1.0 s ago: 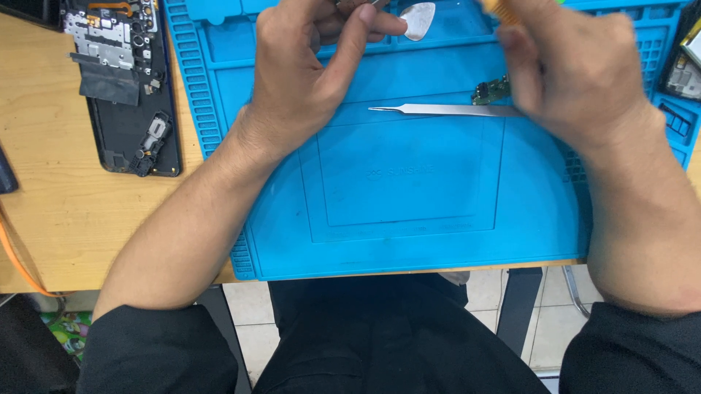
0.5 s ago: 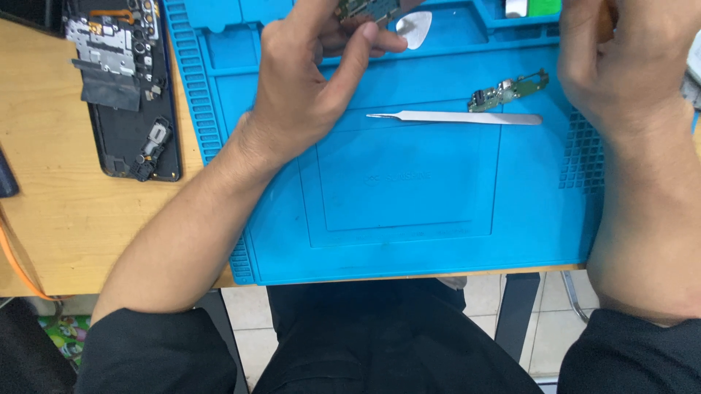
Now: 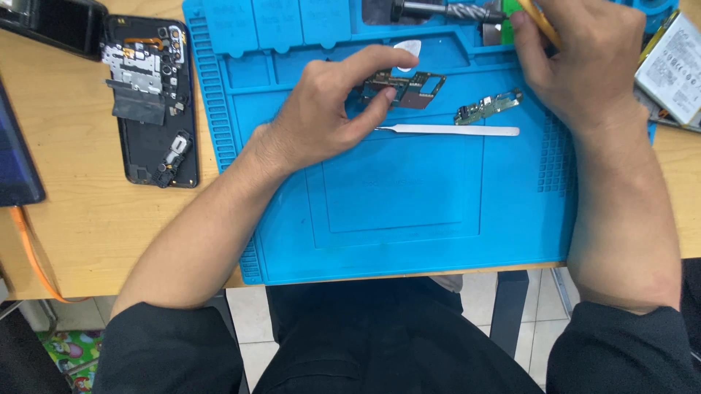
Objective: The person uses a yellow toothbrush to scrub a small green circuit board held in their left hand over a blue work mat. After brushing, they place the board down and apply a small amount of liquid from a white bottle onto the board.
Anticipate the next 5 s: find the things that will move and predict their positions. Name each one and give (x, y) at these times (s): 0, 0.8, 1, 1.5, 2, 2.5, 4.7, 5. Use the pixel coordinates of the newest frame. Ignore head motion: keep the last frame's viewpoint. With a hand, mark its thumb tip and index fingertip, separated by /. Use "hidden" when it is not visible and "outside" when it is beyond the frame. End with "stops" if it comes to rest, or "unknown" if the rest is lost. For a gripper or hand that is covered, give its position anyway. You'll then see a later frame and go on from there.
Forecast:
green circuit board with copper shielding: (403, 89) (399, 108) (397, 106) (389, 102) (389, 96) (387, 98) (391, 109) (391, 101)
left hand: (392, 91)/(411, 59) (391, 107)/(407, 82) (389, 103)/(403, 79) (381, 104)/(392, 83) (381, 100)/(393, 77) (378, 99)/(390, 75) (382, 108)/(397, 85) (381, 106)/(396, 84)

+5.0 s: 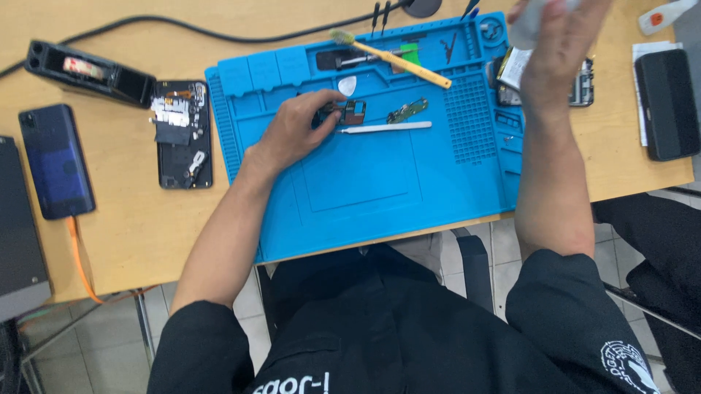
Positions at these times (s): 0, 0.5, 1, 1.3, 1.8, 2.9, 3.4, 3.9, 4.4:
green circuit board with copper shielding: (346, 112) (344, 116) (348, 119) (348, 118) (347, 118) (347, 117) (342, 110) (334, 96) (329, 97)
white squeeze bottle with nozzle: (532, 22) (400, 81) (397, 96) (394, 97) (395, 97) (410, 87) (476, 54) hidden hidden
left hand: (340, 116)/(347, 100) (347, 131)/(351, 96) (352, 131)/(354, 96) (351, 132)/(353, 95) (351, 132)/(353, 96) (349, 131)/(351, 96) (350, 127)/(347, 88) (340, 114)/(335, 76) (339, 113)/(335, 76)
right hand: (556, 13)/outside (391, 83)/(393, 64) (397, 85)/(389, 79) (392, 85)/(386, 81) (391, 90)/(386, 79) (406, 80)/(399, 66) (447, 48)/(475, 21) unknown

